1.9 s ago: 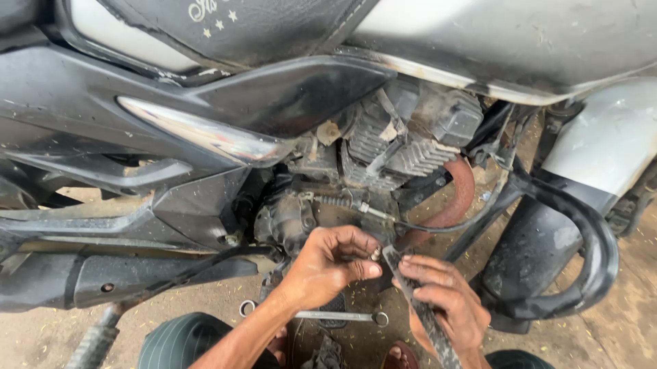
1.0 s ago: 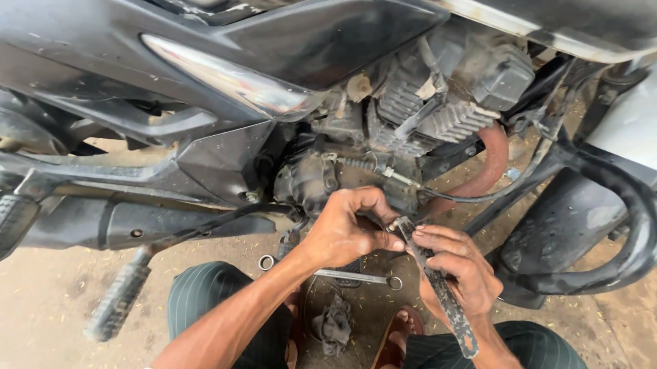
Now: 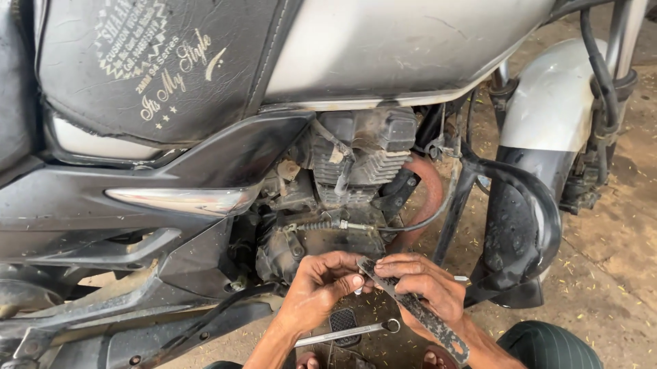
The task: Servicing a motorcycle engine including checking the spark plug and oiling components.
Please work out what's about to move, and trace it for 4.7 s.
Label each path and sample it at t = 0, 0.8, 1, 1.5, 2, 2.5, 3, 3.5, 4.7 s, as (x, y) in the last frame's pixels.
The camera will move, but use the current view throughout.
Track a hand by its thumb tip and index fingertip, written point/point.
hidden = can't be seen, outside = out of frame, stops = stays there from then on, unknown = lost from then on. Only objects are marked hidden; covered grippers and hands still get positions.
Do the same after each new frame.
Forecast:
spark plug: (360, 281) (361, 285) (362, 287) (360, 291) (360, 291) (361, 287) (360, 291) (330, 237) (353, 275)
worn flat metal blade: (413, 307) (416, 307) (417, 307) (420, 309) (425, 308) (423, 306) (422, 306) outside hidden
grey cloth rag: outside outside outside outside outside outside outside (354, 368) (399, 265)
left hand: (361, 280)/(368, 268) (364, 282)/(369, 266) (365, 290)/(366, 273) (363, 291)/(364, 277) (359, 283)/(372, 274) (363, 287)/(367, 273) (360, 291)/(367, 276) (331, 237)/(335, 226) (363, 271)/(358, 257)
right hand: (385, 282)/(401, 283) (385, 290)/(402, 287) (381, 294)/(402, 287) (393, 301)/(405, 294) (388, 291)/(407, 289) (388, 291)/(406, 288) (391, 297)/(406, 291) outside (386, 278)/(389, 254)

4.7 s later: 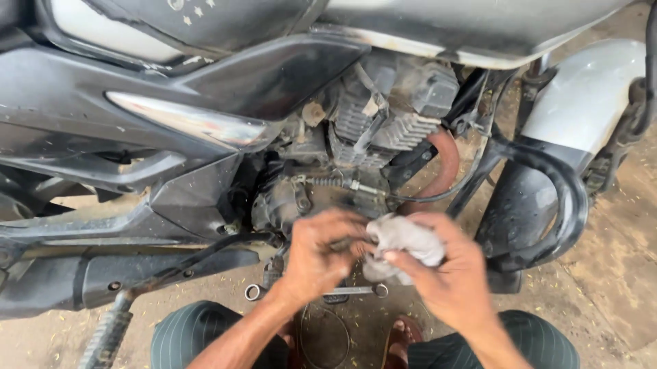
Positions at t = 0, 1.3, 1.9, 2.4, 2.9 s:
spark plug: (361, 246) hidden (373, 273) (370, 254) (374, 262)
grey cloth rag: (400, 247) (410, 283) (397, 271) (404, 269) (394, 272)
left hand: (372, 244)/(371, 230) (386, 278)/(396, 271) (375, 282)/(377, 266) (368, 263)/(371, 254) (374, 274)/(371, 263)
right hand: (394, 256)/(402, 233) (432, 269)/(418, 243) (386, 267)/(385, 253) (420, 245)/(411, 237) (396, 252)/(393, 246)

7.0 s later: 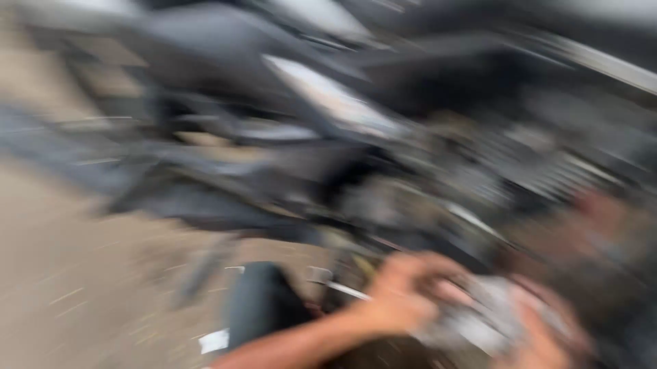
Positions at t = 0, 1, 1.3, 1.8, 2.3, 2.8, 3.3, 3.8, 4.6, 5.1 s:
spark plug: hidden (442, 288) (430, 278) (426, 287) (436, 286) (433, 291) (438, 284) (443, 295) (445, 291) (456, 292)
grey cloth rag: (485, 316) (450, 314) (453, 313) (453, 310) (453, 312) (454, 312) (453, 320) (451, 322) (455, 309) (446, 295)
left hand: (435, 309)/(462, 283) (437, 287)/(444, 284) (437, 290)/(440, 283) (438, 297)/(439, 285) (440, 293)/(444, 285) (440, 297)/(446, 290) (439, 292)/(436, 282) (439, 295)/(446, 292) (443, 298)/(447, 292) (446, 295)/(449, 286)
right hand: (494, 311)/(503, 296) (454, 294)/(458, 286) (464, 293)/(467, 284) (455, 287)/(462, 282) (459, 290)/(466, 283) (464, 287)/(468, 280) (454, 298)/(454, 286) (455, 305)/(454, 296) (448, 304)/(464, 270) (448, 303)/(465, 290)

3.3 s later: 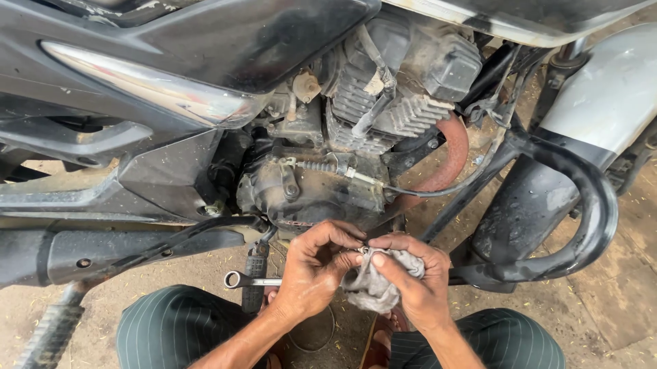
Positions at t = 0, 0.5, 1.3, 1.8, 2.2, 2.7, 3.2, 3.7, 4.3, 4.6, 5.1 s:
spark plug: (359, 251) (364, 261) (369, 255) (377, 253) (429, 174) hidden hidden hidden hidden hidden hidden
grey cloth rag: (382, 279) (381, 281) (375, 271) (368, 260) (335, 238) (320, 245) stops
left hand: (363, 257)/(357, 250) (360, 262)/(365, 257) (368, 262)/(371, 255) (368, 260)/(369, 250) (313, 235)/(312, 224) (296, 236)/(298, 227) stops
right hand: (378, 259)/(376, 246) (381, 264)/(378, 257) (367, 269)/(375, 230) (374, 265)/(385, 248) (445, 189)/(449, 169) (414, 111)/(409, 101) (408, 113)/(406, 104) (408, 97)/(411, 88) (405, 107)/(414, 94) (405, 107)/(417, 95) (406, 105)/(420, 94)

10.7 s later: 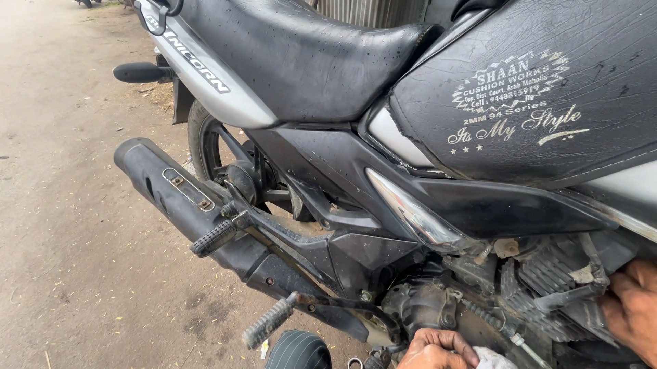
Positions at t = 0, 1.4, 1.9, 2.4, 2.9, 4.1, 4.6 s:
grey cloth rag: (493, 360) outside outside (412, 358) (414, 357) (429, 339) (420, 277)
left hand: (458, 363)/(469, 359) (442, 358)/(447, 349) (423, 350)/(432, 342) (394, 329)/(399, 332) (395, 327)/(402, 329) (408, 311)/(421, 309) (399, 262)/(402, 256)
right hand: (611, 299)/(612, 286) (586, 295)/(605, 290) (592, 301)/(607, 291) (606, 297)/(613, 290) (607, 292)/(611, 286) (591, 292)/(601, 289) outside

